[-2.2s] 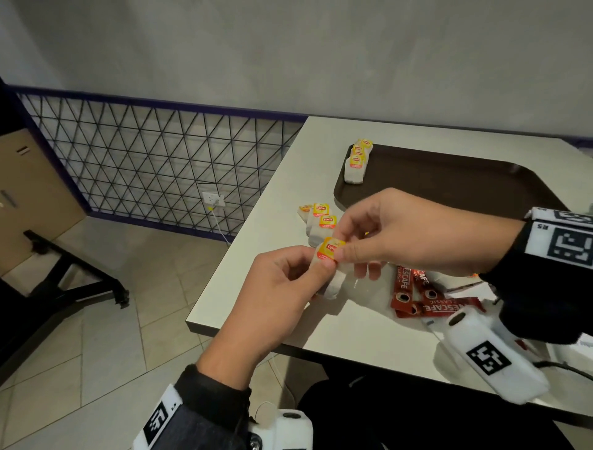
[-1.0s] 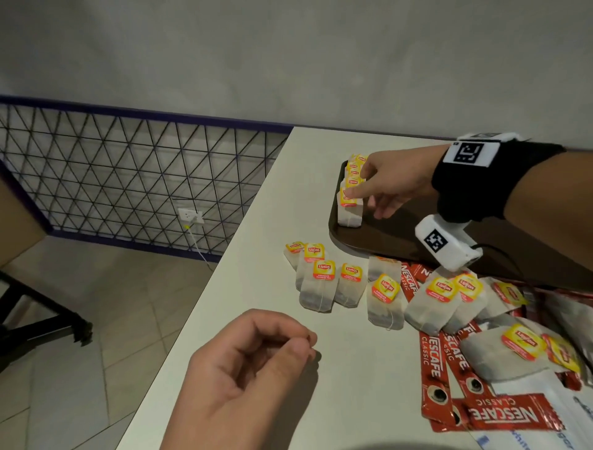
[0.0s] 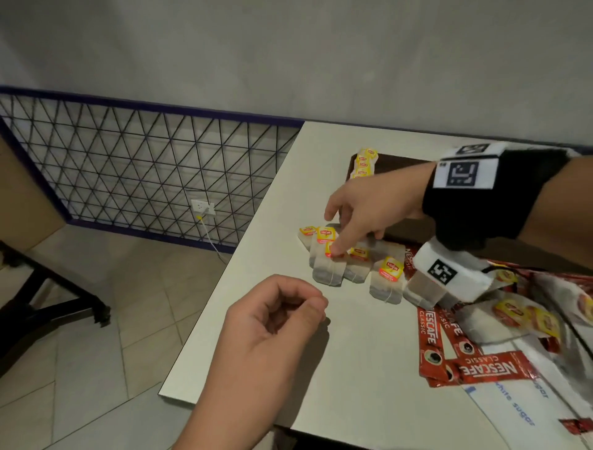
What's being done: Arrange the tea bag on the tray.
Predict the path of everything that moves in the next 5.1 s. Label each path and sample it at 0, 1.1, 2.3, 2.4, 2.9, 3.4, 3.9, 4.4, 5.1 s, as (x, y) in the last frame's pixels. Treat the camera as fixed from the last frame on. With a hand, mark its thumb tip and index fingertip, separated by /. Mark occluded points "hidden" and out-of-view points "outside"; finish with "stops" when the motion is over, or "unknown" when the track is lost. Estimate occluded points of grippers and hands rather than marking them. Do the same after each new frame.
pair of yellow-tagged tea bags: (329, 261) (475, 378) (512, 400) (507, 397) (498, 389) (496, 382) (443, 219) (362, 202) (357, 201)
left hand: (324, 308)/(327, 305) (452, 379)/(459, 383) (481, 382)/(496, 384) (482, 383)/(495, 383) (482, 380)/(494, 381) (493, 385)/(500, 382) (343, 308)/(356, 317) (346, 315)/(359, 326) (351, 318)/(364, 319)
right hand: (328, 253)/(326, 224) (475, 386)/(474, 352) (523, 376)/(513, 372) (512, 372)/(505, 377) (514, 379)/(505, 373) (503, 375)/(496, 371) (451, 216)/(452, 218) (368, 200)/(367, 198) (362, 217)/(364, 212)

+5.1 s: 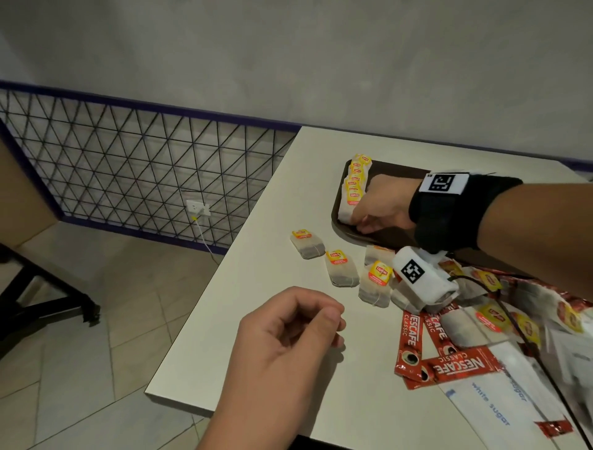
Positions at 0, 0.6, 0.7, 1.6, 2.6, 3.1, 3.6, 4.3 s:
tea bag with yellow tag: (341, 267) (341, 269) (342, 270) (307, 257) (536, 411) outside outside outside
tea bag with yellow tag: (308, 244) (308, 244) (308, 244) (299, 244) (523, 393) (519, 355) outside outside
left hand: (337, 319)/(349, 321) (330, 308)/(339, 315) (330, 306)/(342, 315) (324, 300)/(335, 309) (511, 359)/(512, 369) (540, 356)/(522, 310) outside outside/(570, 362)
right hand: (354, 222)/(355, 217) (338, 264)/(347, 257) (337, 266)/(342, 253) (299, 258)/(312, 244) (517, 438)/(536, 387) outside outside outside

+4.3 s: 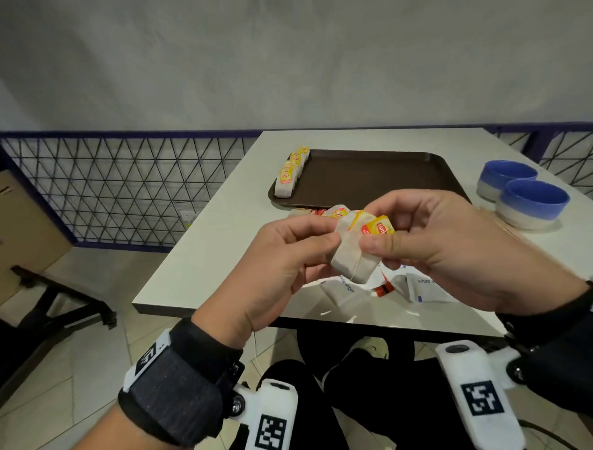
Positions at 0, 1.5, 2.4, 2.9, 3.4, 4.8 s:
tea bag with yellow tag: (360, 248) (353, 246) (349, 265) (320, 192) hidden hidden
tea bag with yellow tag: (352, 243) (346, 245) (344, 262) (317, 191) hidden hidden
left hand: (338, 241)/(345, 233) (350, 270)/(347, 227) (339, 256)/(348, 258) (267, 235)/(270, 225) unknown
right hand: (366, 248)/(356, 226) (355, 254)/(350, 239) (341, 282)/(342, 261) (326, 184)/(328, 188) unknown

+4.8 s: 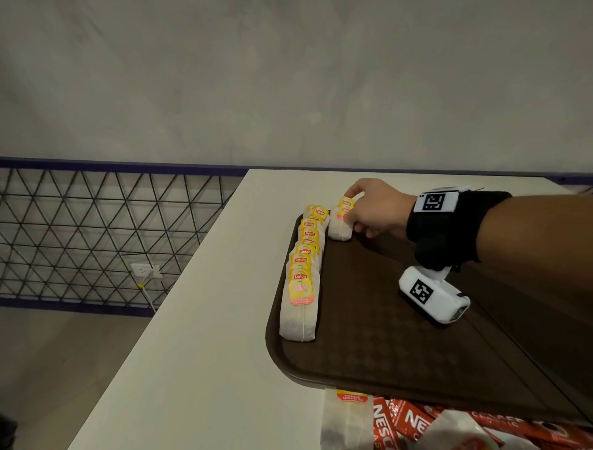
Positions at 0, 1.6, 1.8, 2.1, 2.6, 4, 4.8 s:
pair of yellow-tagged tea bags: (347, 419) (347, 419) (347, 419) (329, 446) outside outside outside

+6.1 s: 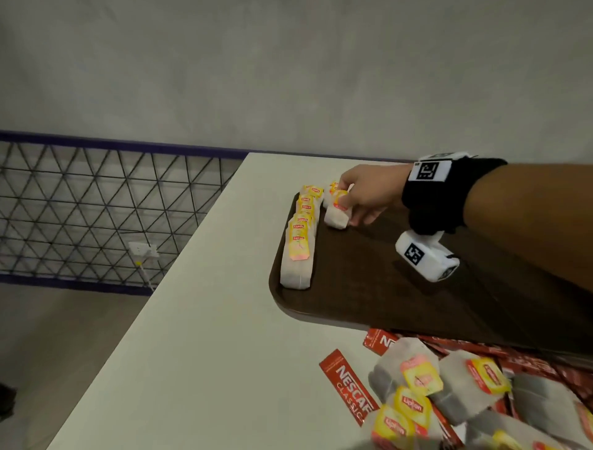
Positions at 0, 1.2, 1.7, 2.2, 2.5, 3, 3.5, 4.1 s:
pair of yellow-tagged tea bags: (400, 423) (400, 423) (400, 423) outside (375, 443) (376, 426) outside outside

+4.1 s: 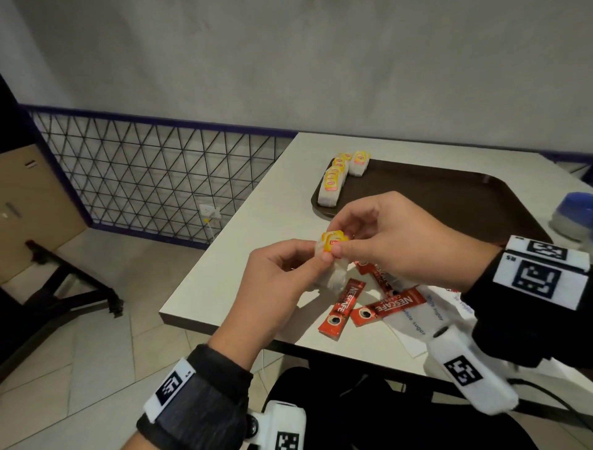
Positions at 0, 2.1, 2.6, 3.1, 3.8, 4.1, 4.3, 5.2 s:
pair of yellow-tagged tea bags: (332, 259) hidden (357, 167) stops
tea bag with yellow tag: (378, 238) (378, 238) (378, 238) (378, 242) (348, 287) (349, 286) (348, 289) (307, 246)

